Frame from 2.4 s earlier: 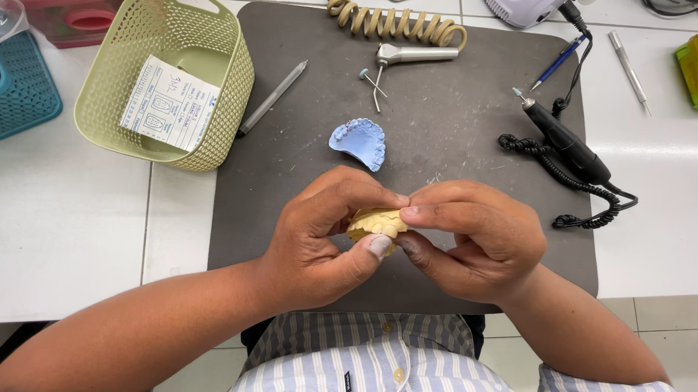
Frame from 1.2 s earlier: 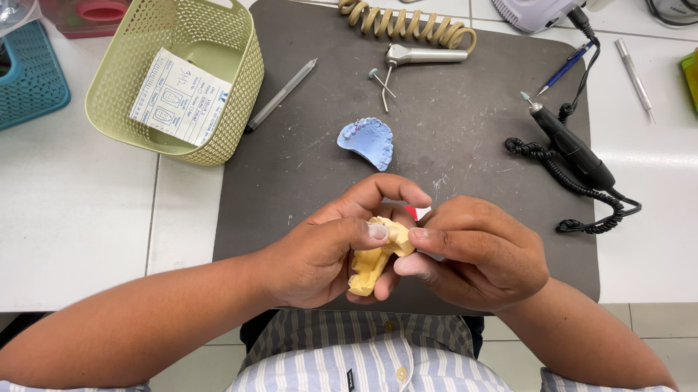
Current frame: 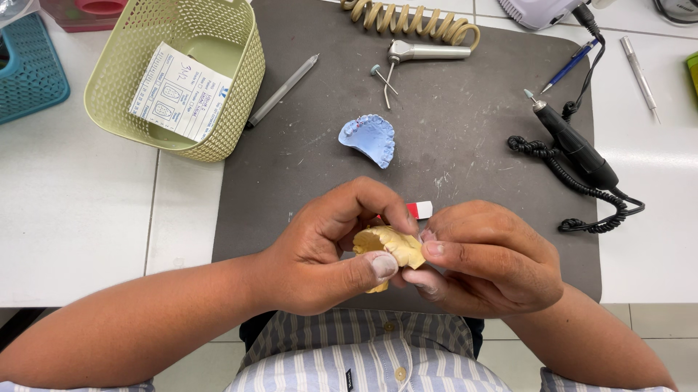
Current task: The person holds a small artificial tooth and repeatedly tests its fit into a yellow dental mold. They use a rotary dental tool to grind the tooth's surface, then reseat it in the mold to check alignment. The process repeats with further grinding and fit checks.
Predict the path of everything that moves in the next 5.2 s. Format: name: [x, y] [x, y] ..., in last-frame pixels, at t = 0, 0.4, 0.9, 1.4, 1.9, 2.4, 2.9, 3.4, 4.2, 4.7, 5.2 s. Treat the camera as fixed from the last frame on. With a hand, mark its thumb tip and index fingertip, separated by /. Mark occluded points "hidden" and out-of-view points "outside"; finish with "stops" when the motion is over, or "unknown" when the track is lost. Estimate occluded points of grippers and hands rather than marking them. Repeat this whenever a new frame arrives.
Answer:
yellow dental mold: [388, 247] [396, 257] [400, 262] [403, 274] [407, 271] [414, 271] [411, 264] [403, 226] [402, 226] [394, 247] [390, 236]
left hand: [388, 263]/[400, 235] [390, 280]/[397, 269] [389, 265]/[391, 244] [393, 266]/[396, 251] [396, 279]/[388, 260] [405, 290]/[404, 245] [410, 296]/[405, 246] [403, 254]/[406, 208] [395, 263]/[408, 194] [398, 300]/[406, 217] [408, 294]/[398, 188]
right hand: [407, 276]/[431, 247] [409, 277]/[432, 247] [408, 289]/[438, 255] [402, 302]/[436, 268] [409, 303]/[440, 272] [430, 295]/[448, 268] [437, 271]/[448, 253] [438, 222]/[441, 200] [435, 210]/[431, 188] [414, 220]/[424, 201] [421, 223]/[409, 211]

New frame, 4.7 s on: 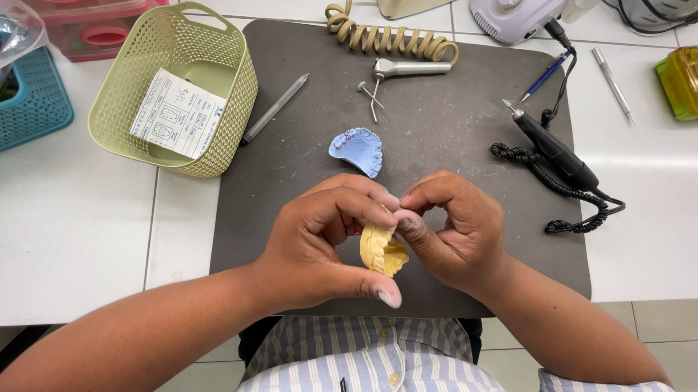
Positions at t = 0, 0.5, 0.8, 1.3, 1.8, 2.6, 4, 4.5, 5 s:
yellow dental mold: [381, 248] [377, 237] [371, 232] [399, 220] [402, 168] [407, 188] [423, 217] [428, 223] [429, 185]
left hand: [386, 300]/[391, 218] [396, 293]/[382, 190] [391, 287]/[368, 188] [397, 252]/[383, 183] [397, 199]/[388, 152] [405, 224]/[384, 175] [400, 228]/[411, 200] [408, 230]/[413, 201] [398, 163]/[405, 177]
right hand: [400, 221]/[409, 202] [406, 224]/[395, 213] [404, 228]/[382, 209] [418, 233]/[400, 194] [403, 180]/[405, 142] [409, 197]/[411, 164] [410, 274]/[437, 205] [412, 267]/[436, 207] [423, 215]/[436, 176]

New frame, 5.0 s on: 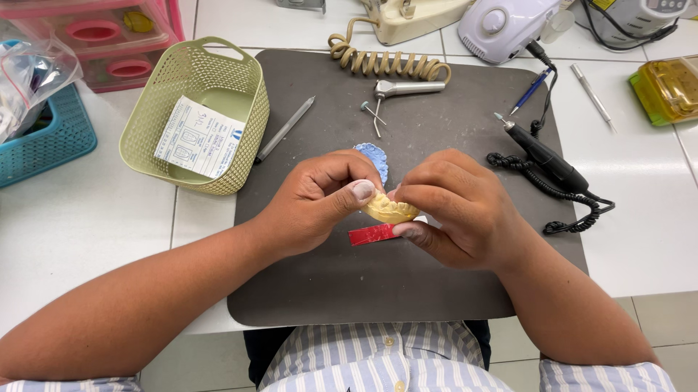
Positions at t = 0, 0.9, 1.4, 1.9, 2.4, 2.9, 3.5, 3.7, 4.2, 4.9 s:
yellow dental mold: [390, 209] [448, 138] stops
small artificial tooth: hidden [382, 188] [401, 187] [399, 198] [392, 189] [379, 172] [383, 175] [382, 175] [393, 180] [404, 191]
black rotary dental tool: [545, 158] [545, 158] [545, 158] [545, 158] [526, 132] [541, 140] [617, 94] [645, 104] [465, 199] [471, 214]
left hand: [365, 189]/[374, 201] [373, 180]/[384, 202] [382, 195]/[387, 196] [391, 208]/[394, 200] [389, 201]/[385, 190] [381, 187]/[372, 179] [382, 187]/[379, 175] [379, 188]/[378, 176] [382, 194]/[385, 184] [398, 201]/[393, 191]
right hand: [389, 235]/[399, 200] [395, 210]/[400, 175] [392, 196]/[411, 181] [389, 208]/[412, 186] [515, 143]/[538, 123] [540, 160]/[557, 142] [636, 88]/[664, 42] [637, 89]/[697, 59] [408, 199]/[444, 172] [414, 206]/[434, 191]

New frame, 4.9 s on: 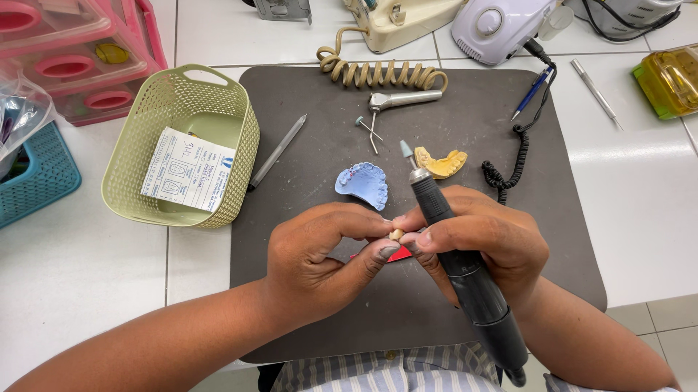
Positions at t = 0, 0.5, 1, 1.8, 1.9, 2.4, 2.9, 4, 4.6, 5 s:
small artificial tooth: [396, 234] [378, 234] [379, 240] [391, 249] [391, 249] [392, 251] [395, 252] [402, 255] stops
black rotary dental tool: [469, 274] [494, 284] [483, 329] [484, 330] [486, 330] [485, 332] [489, 329] [502, 330] stops
left hand: [390, 243]/[384, 233] [379, 250]/[370, 241] [380, 258]/[369, 248] [393, 265]/[380, 258] [392, 265]/[381, 258] [395, 264]/[384, 257] [397, 263]/[387, 259] [407, 268]/[395, 263] stops
right hand: [408, 249]/[428, 236] [447, 288]/[473, 210] [438, 304]/[462, 277] [445, 318]/[457, 286] [444, 318]/[457, 286] [445, 320]/[456, 285] [445, 318]/[461, 289] [456, 318]/[478, 286] [453, 319]/[473, 289] [448, 324]/[471, 294]

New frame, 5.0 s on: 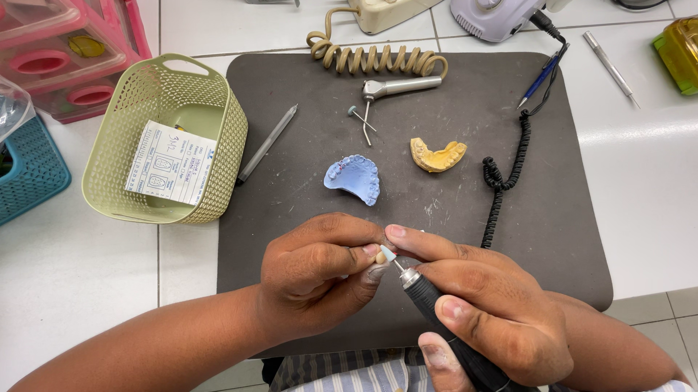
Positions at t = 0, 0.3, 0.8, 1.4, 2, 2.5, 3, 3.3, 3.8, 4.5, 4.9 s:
black rotary dental tool: [466, 345] [480, 335] [475, 337] [467, 334] [469, 334] [473, 335] [476, 336] [478, 334] [488, 326] [473, 332] [462, 334]
left hand: [384, 270]/[372, 266] [383, 265]/[365, 261] [380, 265]/[371, 246] [384, 266]/[358, 260] [384, 265]/[359, 265] [388, 267]/[362, 264] [389, 264]/[365, 267] [391, 265]/[366, 265] [387, 267]/[362, 264] [388, 270]/[354, 271] [389, 266]/[358, 269]
right hand: [425, 328]/[444, 299] [442, 321]/[455, 288] [442, 321]/[456, 287] [432, 320]/[441, 289] [437, 314]/[450, 279] [439, 317]/[448, 282] [443, 317]/[448, 282] [442, 317]/[450, 281] [451, 307]/[461, 270] [440, 312]/[447, 282] [434, 319]/[441, 292]

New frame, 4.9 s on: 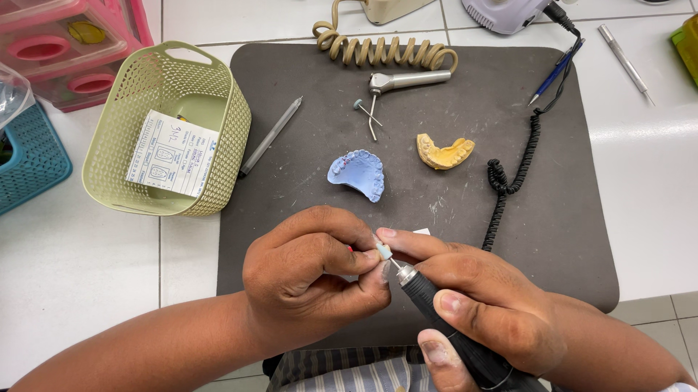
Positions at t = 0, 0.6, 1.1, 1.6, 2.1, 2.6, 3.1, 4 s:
black rotary dental tool: [466, 340] [471, 335] [480, 329] [481, 331] [473, 334] [474, 333] [484, 327] [477, 330]
right hand: [437, 322]/[445, 295] [440, 319]/[449, 285] [446, 308]/[458, 276] [448, 310]/[466, 279] [443, 315]/[457, 289] [442, 316]/[453, 287] [450, 309]/[462, 271] [444, 315]/[460, 285]

